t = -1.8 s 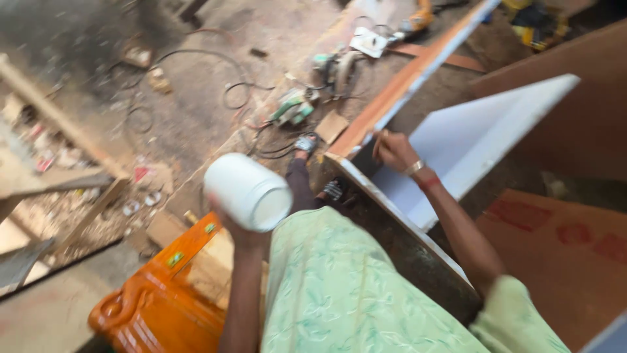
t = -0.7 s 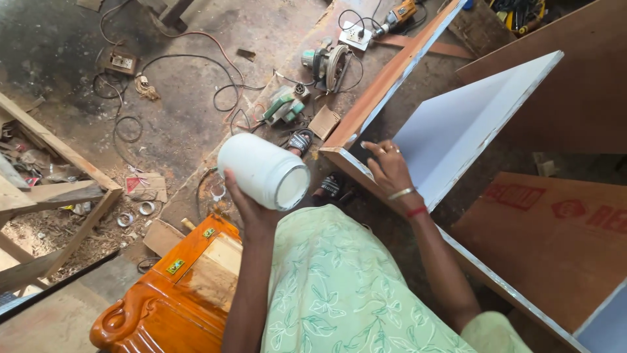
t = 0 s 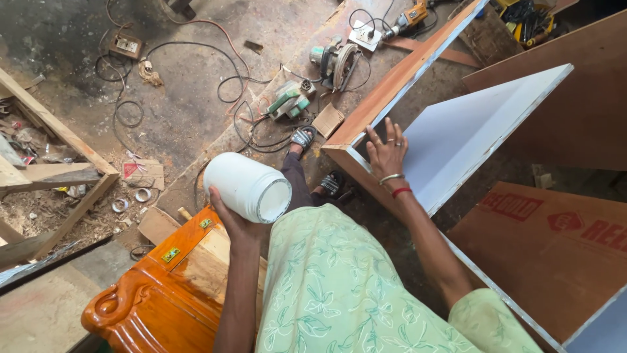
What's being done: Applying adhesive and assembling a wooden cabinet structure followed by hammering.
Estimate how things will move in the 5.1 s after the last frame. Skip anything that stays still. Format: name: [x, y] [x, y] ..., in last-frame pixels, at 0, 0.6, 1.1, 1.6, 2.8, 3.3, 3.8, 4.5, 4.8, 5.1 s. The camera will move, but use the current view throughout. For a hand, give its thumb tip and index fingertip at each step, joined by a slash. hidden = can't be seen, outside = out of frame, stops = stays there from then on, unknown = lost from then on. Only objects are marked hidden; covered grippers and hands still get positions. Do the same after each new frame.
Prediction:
white plastic glue jar: [247, 187] [254, 186] [254, 173] [264, 127] [272, 102] [234, 141] [212, 164] [221, 158] [227, 153] [236, 147]
left hand: [209, 193]/[232, 174] [217, 188]/[239, 170] [218, 171]/[240, 153] [225, 114]/[251, 105] [241, 80]/[270, 81] [196, 131]/[224, 120] [173, 164]/[198, 148] [183, 154]/[207, 139] [189, 146]/[215, 134] [202, 140]/[228, 127]
right hand: [367, 145]/[368, 131] [379, 136]/[376, 127] [363, 166]/[363, 157] [426, 130]/[428, 104] [396, 167]/[397, 153] [419, 130]/[406, 117] [414, 127]/[406, 111] [417, 141]/[406, 115] [414, 141]/[410, 114] [384, 173]/[373, 158]

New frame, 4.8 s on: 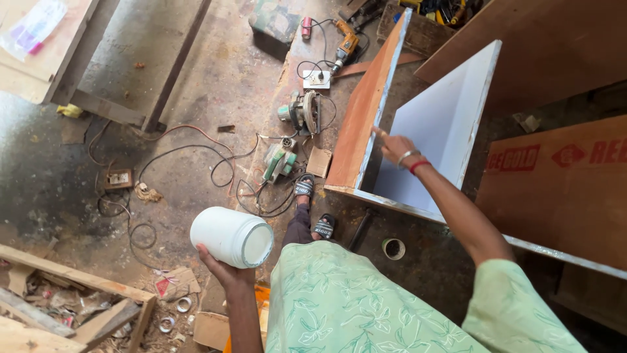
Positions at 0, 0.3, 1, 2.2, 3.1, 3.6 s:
white plastic glue jar: [231, 237] [242, 228] [332, 192] [411, 257] outside outside
left hand: [196, 248]/[214, 225] [205, 238]/[223, 214] [304, 170]/[326, 166] [420, 242]/[426, 263] outside outside
right hand: [387, 149]/[372, 128] [375, 187]/[359, 179] [397, 203]/[404, 177] [419, 296]/[496, 316] outside outside

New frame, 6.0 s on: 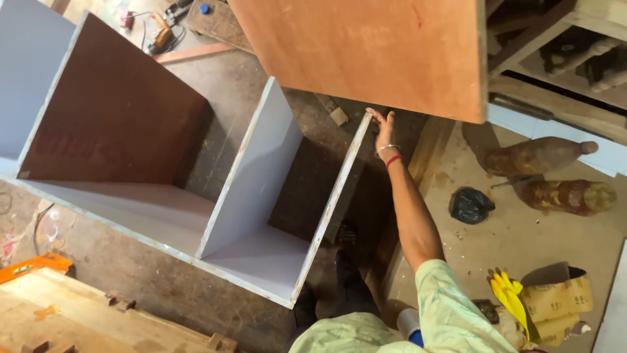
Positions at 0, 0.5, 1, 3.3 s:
large plywood sheet: [372, 49] [372, 49] [372, 49] [299, 16]
right hand: [391, 112]/[368, 110] [362, 135]/[362, 122] [411, 227]/[409, 220] [248, 125]/[246, 108]

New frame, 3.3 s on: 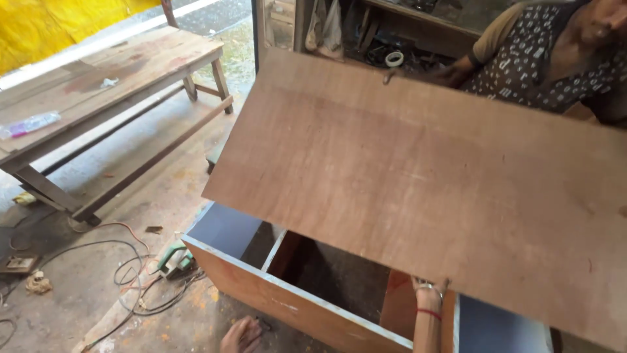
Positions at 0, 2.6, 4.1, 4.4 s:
large plywood sheet: [421, 186] [424, 245] [388, 252] [382, 258]
left hand: [245, 312]/[254, 310] [281, 293]/[292, 293] [298, 300]/[301, 313] [301, 304]/[301, 315]
right hand: [453, 276]/[436, 261] outside outside outside

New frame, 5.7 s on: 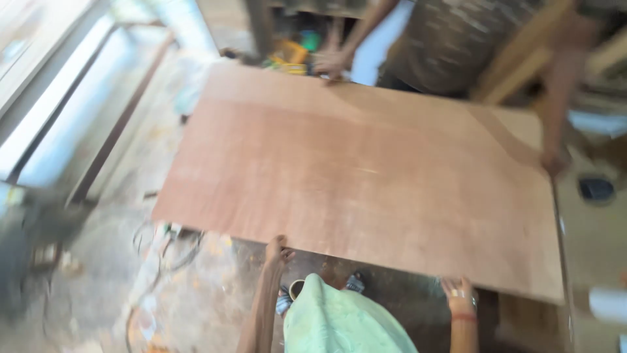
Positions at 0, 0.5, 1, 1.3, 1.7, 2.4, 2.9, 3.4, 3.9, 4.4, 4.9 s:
large plywood sheet: [367, 176] [338, 148] [318, 150] [318, 150] [318, 150] [340, 147] [333, 151] [308, 158] [316, 145] [339, 144] [345, 147]
left hand: [280, 233]/[285, 234] [275, 236]/[278, 236] [256, 263]/[261, 260] [133, 291]/[144, 285] [103, 317]/[115, 309] [158, 163]/[167, 164] [197, 157]/[200, 155] [188, 147]/[195, 142] [191, 151]/[198, 149] [192, 155]/[200, 152] [187, 154]/[198, 149]

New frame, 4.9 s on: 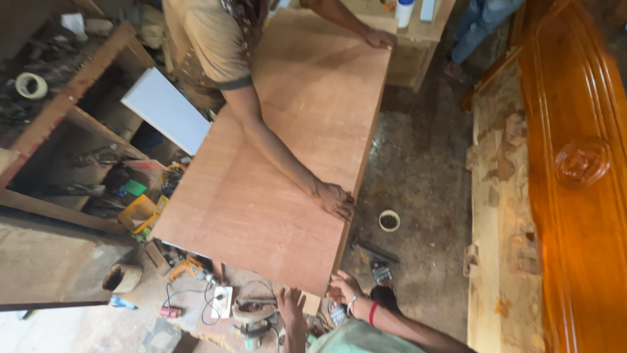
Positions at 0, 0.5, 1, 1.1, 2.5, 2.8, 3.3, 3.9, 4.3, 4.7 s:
large plywood sheet: [289, 147] [283, 150] [283, 158] [281, 164] [278, 157] [283, 162] [294, 165] [294, 143] [273, 177] [281, 167]
left hand: [290, 290]/[282, 287] [290, 288]/[279, 282] [293, 295]/[282, 290] [295, 297]/[283, 291] [288, 295]/[278, 287] [293, 292]/[279, 286] [312, 276]/[296, 263] [323, 293]/[311, 277] [318, 293]/[308, 273] [335, 279]/[321, 265]
right hand: [333, 283]/[338, 272] [332, 281]/[339, 273] [340, 279]/[336, 281] [339, 287]/[337, 278] [324, 275]/[319, 248] [327, 301]/[308, 263] [327, 269]/[327, 250] [327, 273]/[326, 237] [448, 335]/[455, 321] [493, 347]/[500, 331]

